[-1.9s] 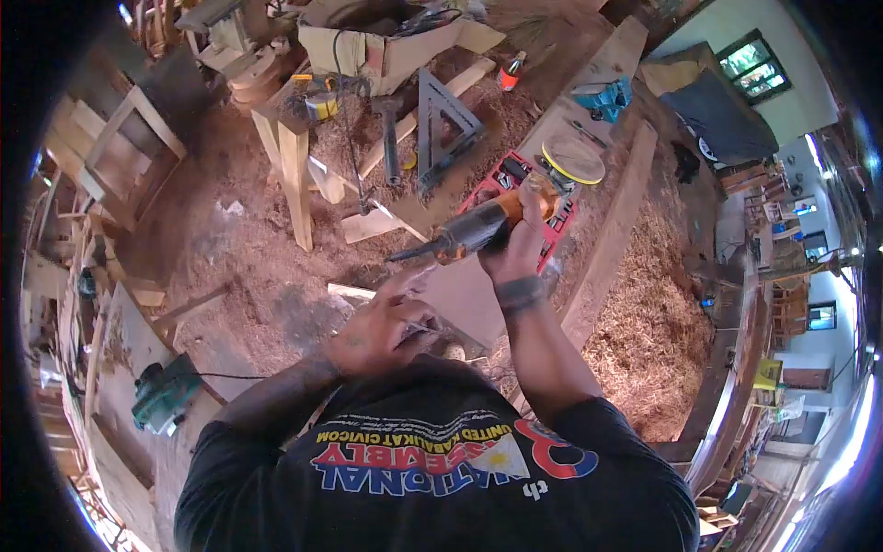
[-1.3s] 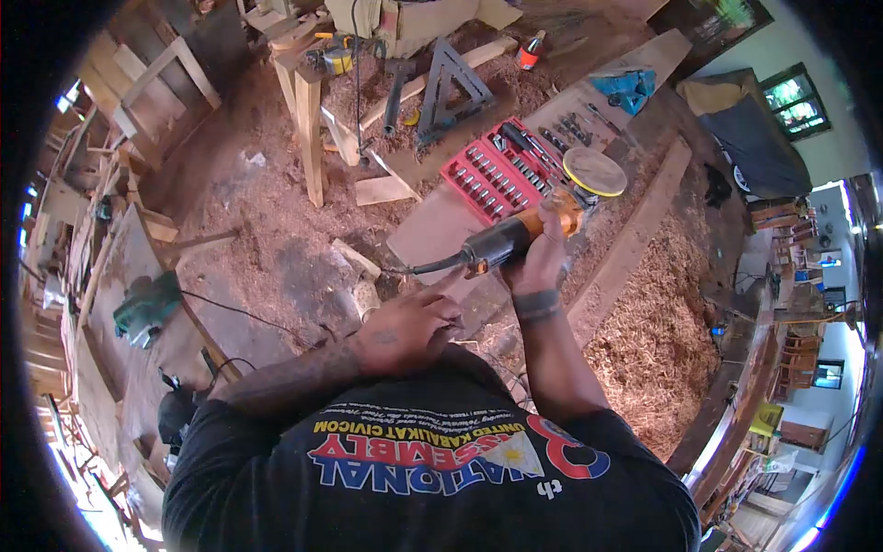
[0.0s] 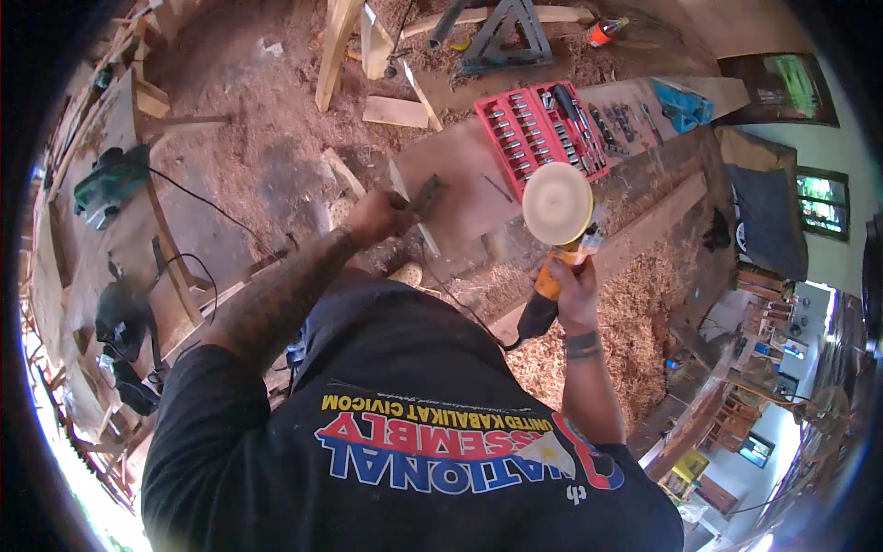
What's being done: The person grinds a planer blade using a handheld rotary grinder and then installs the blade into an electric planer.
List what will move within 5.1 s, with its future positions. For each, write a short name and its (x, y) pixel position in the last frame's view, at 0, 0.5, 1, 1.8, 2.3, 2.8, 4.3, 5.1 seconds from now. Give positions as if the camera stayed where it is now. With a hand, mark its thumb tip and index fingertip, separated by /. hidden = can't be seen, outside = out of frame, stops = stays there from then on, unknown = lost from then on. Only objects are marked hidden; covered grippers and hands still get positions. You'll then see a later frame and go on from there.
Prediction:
orange angle grinder with yellow disc: (559, 269) (506, 243) (488, 233) stops
flat metal planer blade: (425, 199) (421, 199) (413, 208) (412, 209) (414, 209) (412, 211) (406, 196) (406, 197)
left hand: (410, 221)/(408, 216) (402, 216)/(397, 222) (406, 217)/(400, 224) (405, 218)/(403, 224) (407, 217)/(404, 221) (407, 216)/(404, 223) (403, 192)/(394, 196) (405, 191)/(393, 197)
right hand: (549, 263)/(557, 245) (487, 253)/(501, 230) (469, 245)/(485, 227) (468, 242)/(491, 229) (463, 242)/(485, 226) (473, 252)/(488, 232) (469, 244)/(487, 227) (463, 249)/(489, 226)

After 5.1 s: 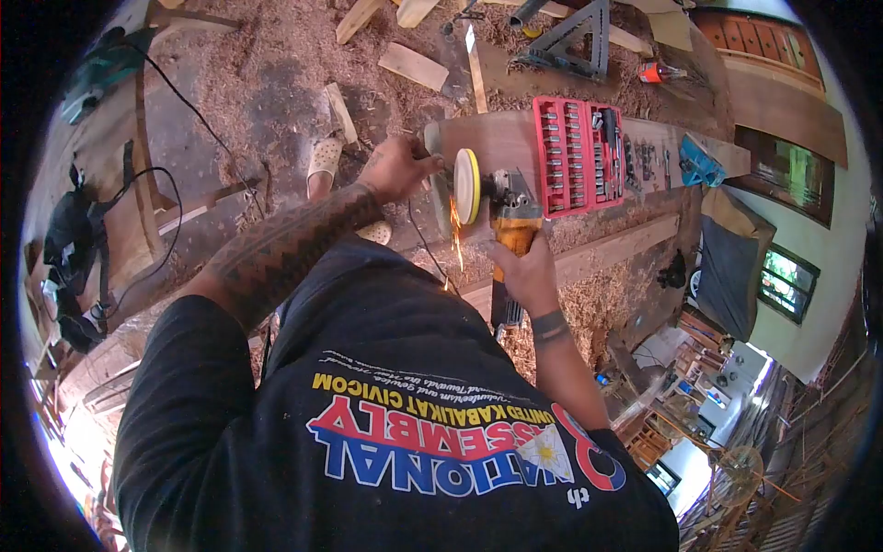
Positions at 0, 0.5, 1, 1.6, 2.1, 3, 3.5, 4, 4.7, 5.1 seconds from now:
orange angle grinder with yellow disc: (513, 235) (553, 261) (593, 272) (585, 283) (588, 278) (353, 71) hidden hidden (59, 157) hidden
flat metal planer blade: (436, 168) (457, 182) stops
left hand: (442, 163)/(423, 164) (440, 163)/(428, 166) (510, 338)/(529, 333) (525, 353)/(532, 349) (519, 358)/(537, 336) (365, 176)/(364, 168) (130, 79)/(135, 86) (77, 107)/(83, 108) (78, 125)/(86, 125) (82, 137)/(82, 147)
right hand: (489, 244)/(514, 226) (544, 257)/(551, 241) (597, 262)/(588, 252) (582, 277)/(571, 263) (581, 275)/(573, 260) (485, 196)/(486, 177) (484, 190)/(497, 169) (476, 181)/(492, 159) (466, 155)/(483, 144) (473, 144)/(493, 134)

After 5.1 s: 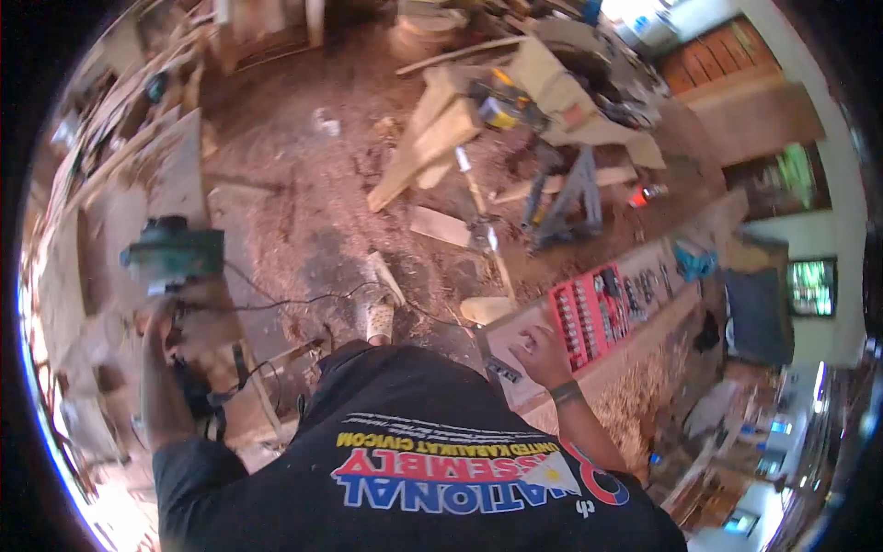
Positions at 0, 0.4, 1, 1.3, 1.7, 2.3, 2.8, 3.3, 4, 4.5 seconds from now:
flat metal planer blade: (504, 370) (504, 370) (511, 373) (522, 377) (593, 425) (621, 417) (666, 377) (740, 345) (749, 295) (747, 269)
left hand: (167, 311)/(168, 318) (404, 305)/(399, 286) (497, 377)/(508, 369) (519, 382)/(525, 374) (600, 433)/(594, 429) (618, 431)/(614, 425) (669, 374)/(666, 372) (738, 341)/(745, 341) (748, 306)/(758, 299) (745, 276)/(754, 270)
right hand: (512, 348)/(524, 334) (522, 367)/(533, 356) (484, 481)/(488, 484) (497, 484)/(499, 485) (538, 486)/(536, 485) (533, 492)/(531, 491) (610, 442)/(610, 443) (741, 348)/(749, 344) (755, 296)/(761, 299) (751, 267)/(756, 268)

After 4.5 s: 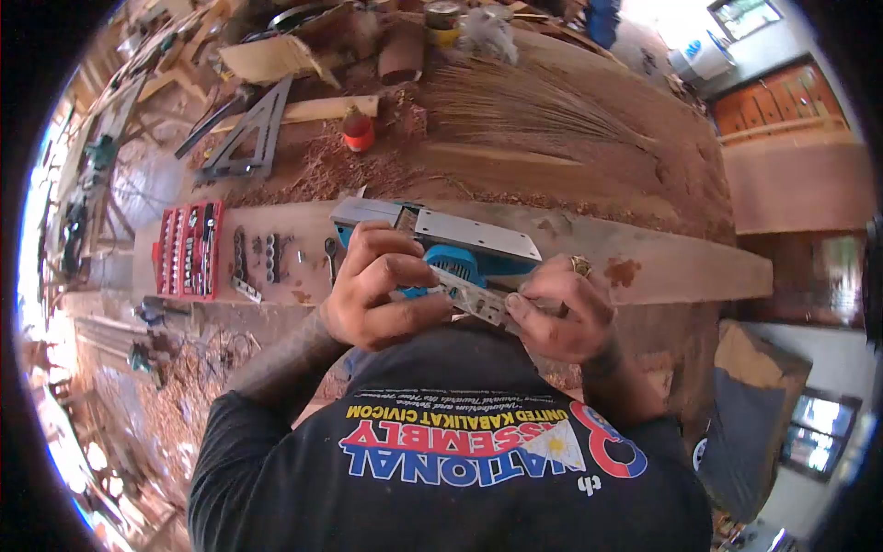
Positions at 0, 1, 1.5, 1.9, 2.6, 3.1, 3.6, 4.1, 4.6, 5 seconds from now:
flat metal planer blade: (473, 299) (392, 287) (388, 312) (386, 266) (367, 217) (373, 225) (376, 229) (371, 227) (371, 226) (382, 229)
blue electric planer with silver sole: (441, 248) (426, 250) (447, 250) (454, 255) (447, 267) (463, 268) stops
left hand: (432, 316)/(454, 301) (377, 296)/(373, 287) (379, 318)/(375, 310) (379, 275)/(375, 267) (358, 226)/(361, 222) (366, 235)/(365, 230) (367, 239)/(367, 234) (361, 238)/(364, 234) (359, 234)/(364, 230) (370, 234)/(373, 230)
right hand: (513, 308)/(515, 312) (489, 277)/(470, 212) (520, 270)/(497, 218) (532, 287)/(511, 220) (498, 275)/(494, 228) (448, 225)/(449, 224) (425, 228)/(432, 230) stops

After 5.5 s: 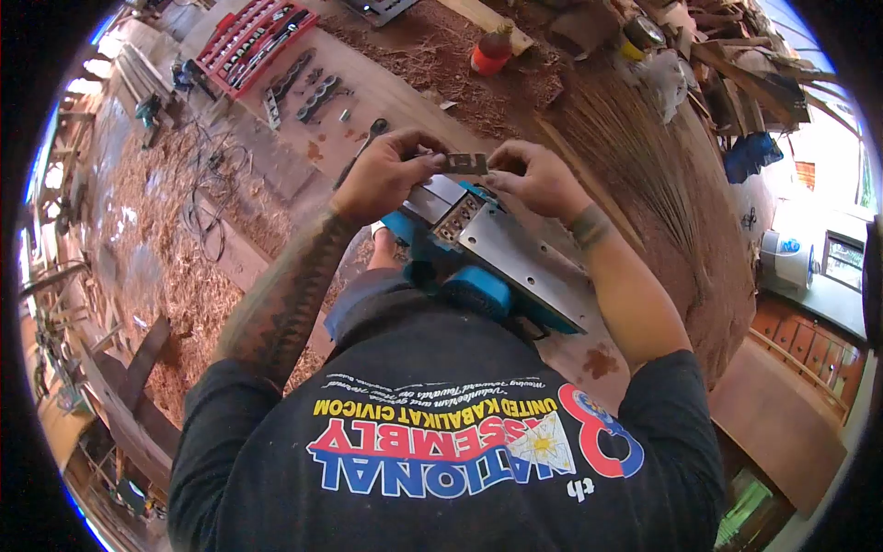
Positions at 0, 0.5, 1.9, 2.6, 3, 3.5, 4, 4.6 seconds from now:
flat metal planer blade: (461, 164) (460, 173) (571, 199) (492, 190) (477, 193) (468, 194) (450, 178) (439, 179)
blue electric planer with silver sole: (483, 253) (483, 253) (483, 253) (483, 253) (483, 253) (500, 251) (492, 240) (487, 235)
left hand: (440, 159)/(444, 154) (452, 175)/(456, 167) (465, 189)/(457, 175) (471, 238)/(493, 131) (466, 237)/(487, 150) (463, 240)/(471, 150) (442, 226)/(455, 133) (411, 216)/(464, 134)
right hand: (487, 177)/(492, 174) (469, 175)/(467, 160) (574, 220)/(569, 191) (489, 217)/(488, 180) (477, 220)/(475, 187) (535, 301)/(529, 210) (529, 302)/(533, 221) (509, 310)/(540, 213)

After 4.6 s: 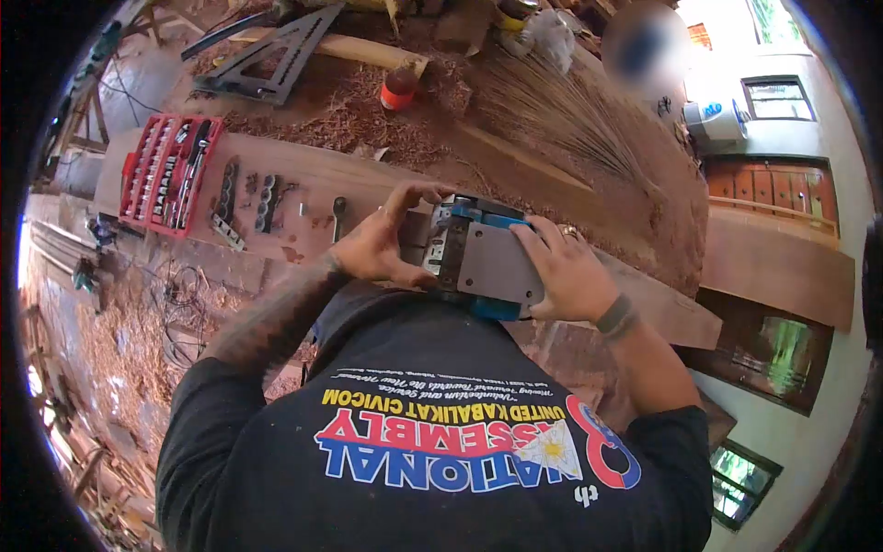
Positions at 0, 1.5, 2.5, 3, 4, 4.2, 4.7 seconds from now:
flat metal planer blade: (437, 241) (452, 253) stops
blue electric planer with silver sole: (480, 258) (495, 269) (492, 271) stops
left hand: (429, 280)/(439, 195) (443, 291)/(460, 214) (441, 290)/(457, 214) (438, 292)/(461, 220) (439, 286)/(452, 231) (427, 297)/(441, 266) (426, 303)/(453, 267)
right hand: (529, 309)/(521, 228) (480, 235)/(469, 229) (482, 244)/(467, 236) (480, 254)/(467, 244) (480, 253)/(464, 241) (483, 251)/(463, 240) (475, 249)/(467, 233)

